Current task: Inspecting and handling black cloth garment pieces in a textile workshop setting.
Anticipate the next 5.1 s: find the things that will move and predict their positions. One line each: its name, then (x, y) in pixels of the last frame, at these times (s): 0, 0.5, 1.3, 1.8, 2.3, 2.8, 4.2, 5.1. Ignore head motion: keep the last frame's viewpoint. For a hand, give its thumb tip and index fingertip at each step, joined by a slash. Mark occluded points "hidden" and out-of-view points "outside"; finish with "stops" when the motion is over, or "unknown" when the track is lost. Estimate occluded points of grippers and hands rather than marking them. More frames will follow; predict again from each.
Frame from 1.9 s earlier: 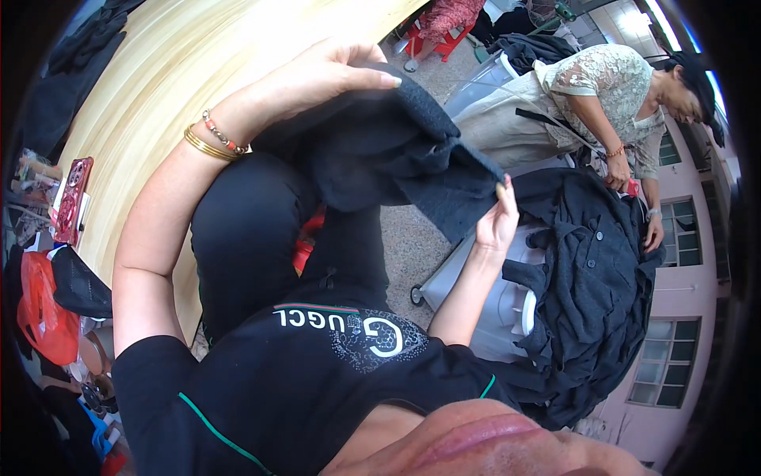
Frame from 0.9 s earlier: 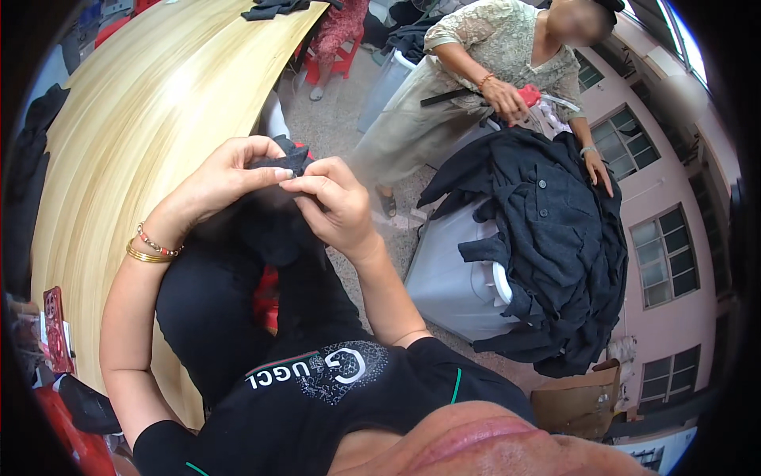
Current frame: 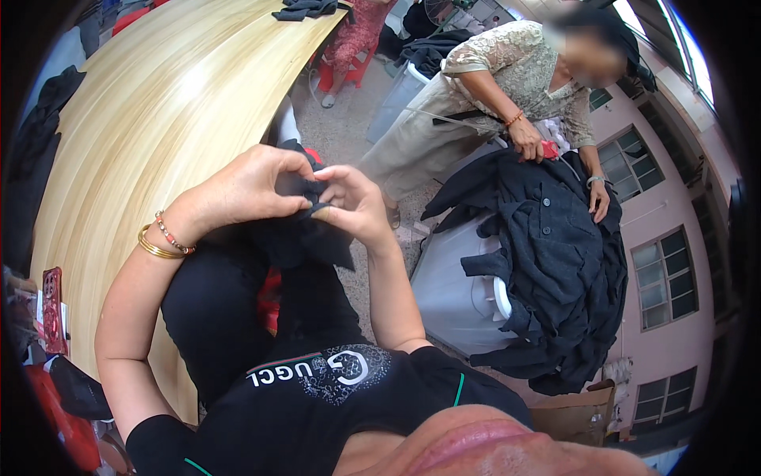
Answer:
dark grey buttoned garment: (297, 228) (319, 185) (294, 226) (302, 230) (323, 215) (308, 214) (296, 240) (316, 232)
left hand: (298, 206)/(301, 185) (358, 128)/(360, 113) (309, 218)/(301, 214) (311, 217)/(307, 210) (328, 181)/(321, 174) (315, 160)/(313, 153) (350, 189)/(338, 188) (354, 199)/(346, 187)
right hand: (314, 215)/(314, 176) (372, 133)/(376, 114) (315, 223)/(309, 213) (314, 221)/(310, 213) (363, 188)/(370, 180) (365, 229)/(362, 226) (335, 210)/(321, 203) (358, 196)/(360, 188)

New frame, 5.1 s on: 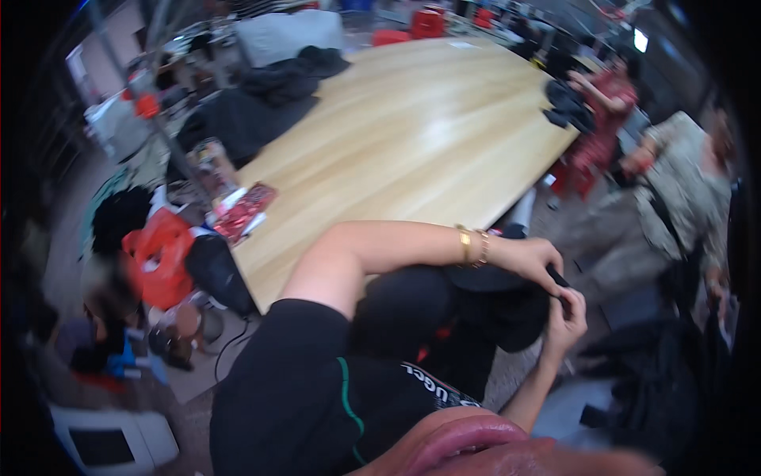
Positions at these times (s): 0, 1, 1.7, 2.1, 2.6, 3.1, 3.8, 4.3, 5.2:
dark grey buttoned garment: (509, 303) (496, 300) (494, 296) (491, 304) (488, 308) (474, 337) (338, 207) (326, 178) (326, 178)
dark grey buttoned garment: hidden hidden (523, 169) (523, 169) (523, 169) (523, 169) (523, 169) (540, 176) (506, 171)
left hand: (550, 294)/(548, 281) (527, 300)/(533, 289) (548, 270)/(548, 265) (529, 254)/(539, 229) (507, 257)/(525, 221) (492, 294)/(501, 289) (239, 80)/(241, 79) (434, 121)/(438, 111) (487, 218)/(494, 206)
right hand: (553, 293)/(558, 288) (529, 305)/(540, 297) (513, 346)/(517, 337) (528, 274)/(545, 267) (509, 318)/(503, 306) (530, 358)/(524, 328) (493, 276)/(476, 243) (501, 280)/(492, 267) (522, 226)/(519, 214)

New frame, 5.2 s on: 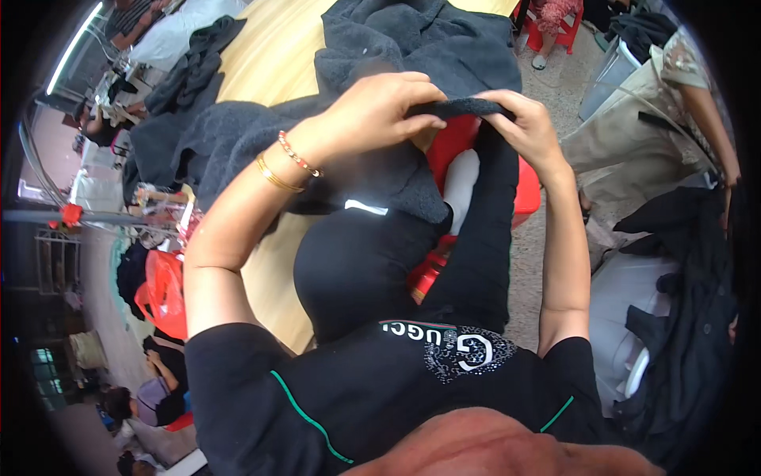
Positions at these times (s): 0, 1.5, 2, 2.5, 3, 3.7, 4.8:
dark grey buttoned garment: (422, 54) (637, 179) (682, 184) (654, 202) (585, 97) (469, 170) (499, 221)
left hand: (432, 122)/(435, 102) (650, 60)/(644, 39) (558, 37)/(562, 42) (513, 38)/(517, 45) outside (537, 104)/(528, 85) (554, 200)/(554, 199)

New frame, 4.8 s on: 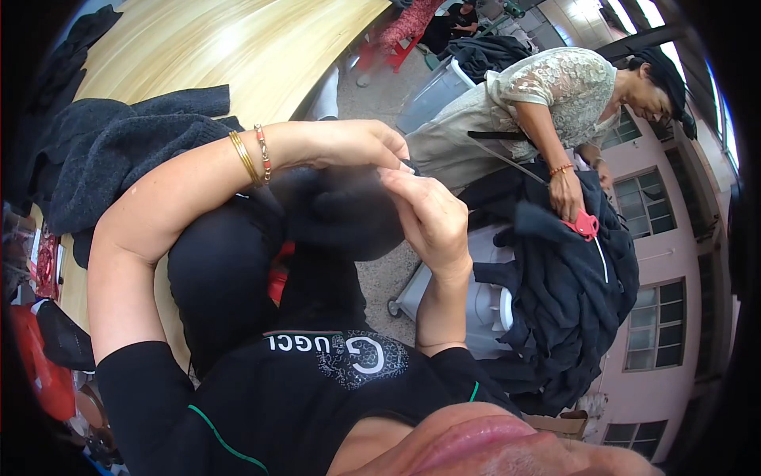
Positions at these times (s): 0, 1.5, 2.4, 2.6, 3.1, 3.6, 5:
dark grey buttoned garment: (345, 208) (353, 217) (342, 211) (342, 209) (350, 193) (375, 203) (357, 199)
left hand: (401, 174)/(400, 174) (381, 189)/(389, 176) (383, 175)/(383, 165) (387, 169)/(387, 156) (389, 132)/(369, 129) (354, 163)/(343, 159) (399, 175)/(399, 163)
right hand: (394, 192)/(390, 181) (392, 197)/(401, 176) (390, 187)/(400, 175) (391, 183)/(401, 172) (394, 210)/(397, 196) (481, 226)/(476, 212) (405, 180)/(411, 173)

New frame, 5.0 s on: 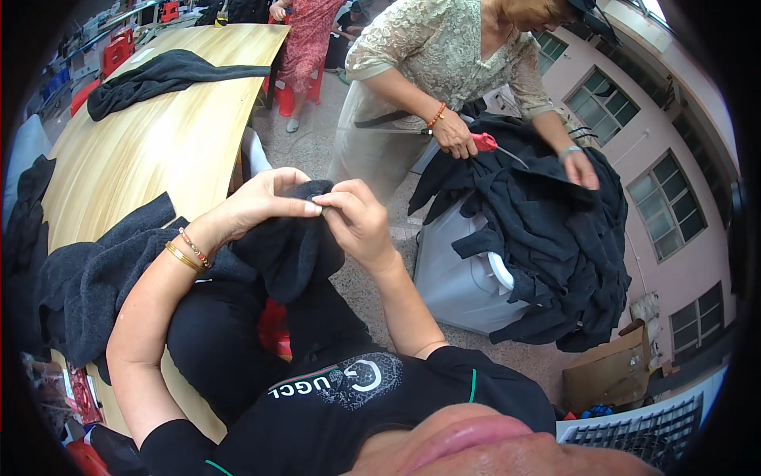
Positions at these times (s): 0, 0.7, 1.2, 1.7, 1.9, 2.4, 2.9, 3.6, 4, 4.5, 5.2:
dark grey buttoned garment: (291, 244) (291, 254) (290, 257) (287, 261) (289, 261) (288, 261) (286, 261) (303, 257) (306, 249) (301, 249) (298, 251)
left hand: (315, 207)/(315, 196) (305, 212)/(305, 199) (311, 217)/(308, 206) (307, 230)/(305, 216) (302, 234)/(304, 221) (306, 225)/(305, 211) (301, 221)/(299, 211) (311, 223)/(307, 211) (298, 215)/(291, 207) (281, 190)/(280, 193) (270, 199)/(265, 197)
right hand: (325, 208)/(323, 201) (317, 215)/(314, 207) (311, 225)/(306, 194) (316, 234)/(315, 215) (313, 238)/(313, 222) (319, 222)/(319, 212) (318, 222)/(319, 213) (321, 222)/(324, 214) (339, 217)/(345, 208) (348, 252)/(347, 242) (349, 246)/(347, 235)

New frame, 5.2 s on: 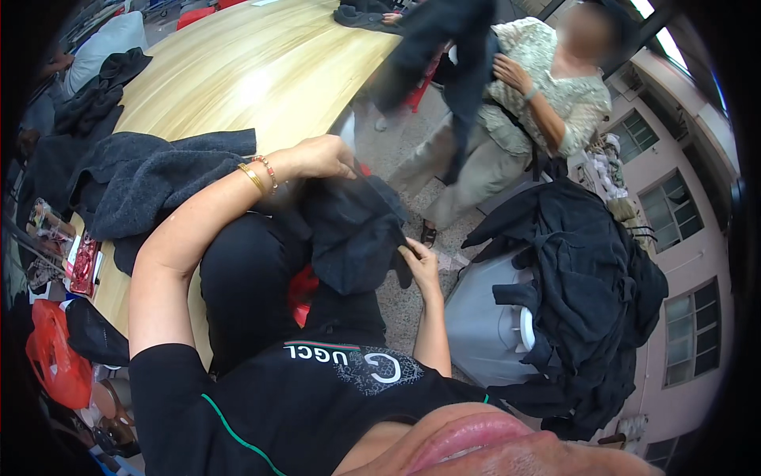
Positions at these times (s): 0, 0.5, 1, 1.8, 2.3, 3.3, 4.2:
left hand: (352, 174)/(347, 170) (384, 159)/(380, 164) (393, 181)/(391, 186) (380, 204)/(383, 193) (368, 204)/(374, 195) (365, 192)/(361, 183) (363, 172)/(349, 177)
right hand: (401, 249)/(403, 238) (438, 236)/(440, 226) (390, 198)/(383, 187) (390, 212)/(397, 193) (376, 213)/(385, 197) (375, 201)/(382, 195) (447, 249)/(449, 240)

